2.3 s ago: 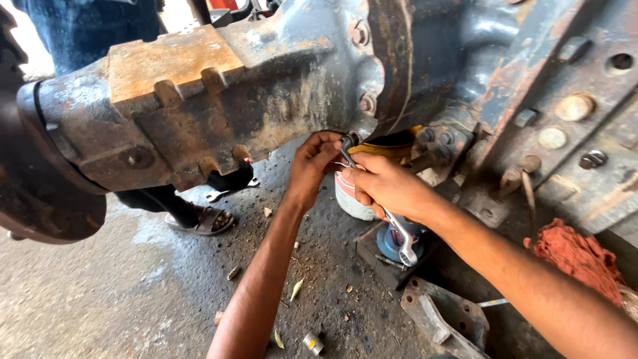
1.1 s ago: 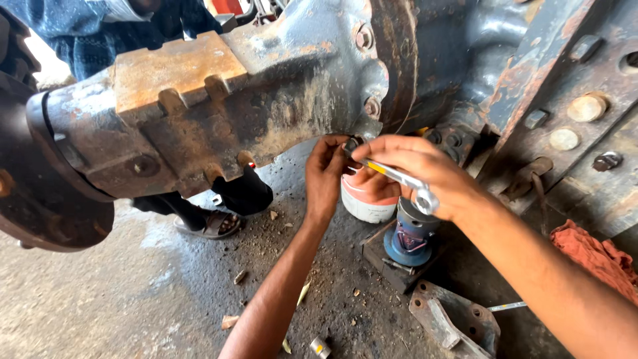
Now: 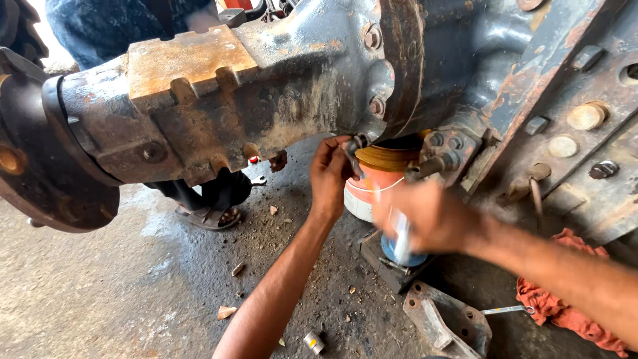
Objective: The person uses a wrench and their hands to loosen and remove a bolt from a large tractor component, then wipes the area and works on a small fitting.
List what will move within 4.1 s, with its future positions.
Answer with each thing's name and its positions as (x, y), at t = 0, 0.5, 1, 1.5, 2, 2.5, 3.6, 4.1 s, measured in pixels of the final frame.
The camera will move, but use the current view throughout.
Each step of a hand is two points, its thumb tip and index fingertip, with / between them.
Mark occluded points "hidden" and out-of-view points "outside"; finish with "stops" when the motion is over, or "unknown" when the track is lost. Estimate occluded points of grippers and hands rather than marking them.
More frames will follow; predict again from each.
silver ring wrench with yellow label: (383, 202) (345, 85) (368, 211) (344, 84) (367, 210) (373, 129) (380, 198) (378, 93)
right hand: (381, 220)/(385, 220) (340, 66)/(345, 82) (375, 248)/(372, 235) (334, 64)/(337, 85) (378, 228)/(372, 228) (368, 129)/(362, 138) (383, 212)/(374, 208) (376, 121)/(372, 125)

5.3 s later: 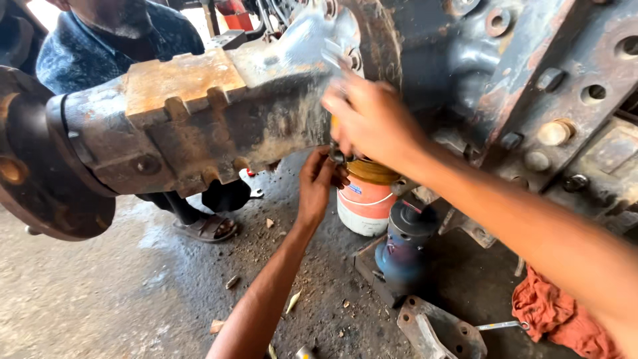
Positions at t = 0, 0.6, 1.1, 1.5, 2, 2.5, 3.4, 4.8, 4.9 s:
silver ring wrench with yellow label: (336, 107) (340, 226) (333, 187) (336, 177) (369, 211) (364, 224) (366, 165) (336, 205) (339, 209)
left hand: (331, 157)/(339, 151) (328, 160)/(334, 155) (332, 162)/(333, 151) (330, 165)/(332, 156) (332, 159)/(337, 152) (327, 160)/(328, 159) (331, 158)/(338, 151) (350, 166)/(340, 158) (349, 167)/(339, 160)
right hand: (333, 104)/(333, 113) (351, 251)/(341, 247) (324, 210)/(327, 209) (325, 180)/(327, 183) (343, 177)/(335, 186) (337, 191)/(330, 186) (358, 157)/(342, 152) (332, 220)/(336, 228) (332, 213)/(336, 222)

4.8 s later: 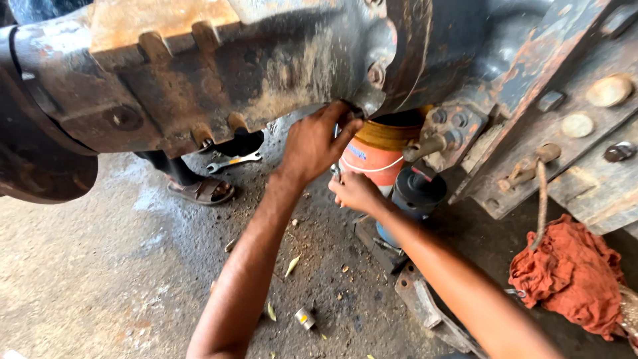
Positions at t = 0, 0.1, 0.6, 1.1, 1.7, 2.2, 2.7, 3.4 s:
silver ring wrench with yellow label: (337, 168) (339, 172) (347, 173) (347, 170) (347, 165) (361, 147) (368, 148) (355, 166)
right hand: (332, 184)/(336, 192) (332, 176)/(336, 186) (341, 168)/(341, 172) (343, 168)/(343, 173) (343, 161)/(345, 169) (360, 129)/(361, 140) (365, 130)/(360, 137) (350, 148)/(350, 159)

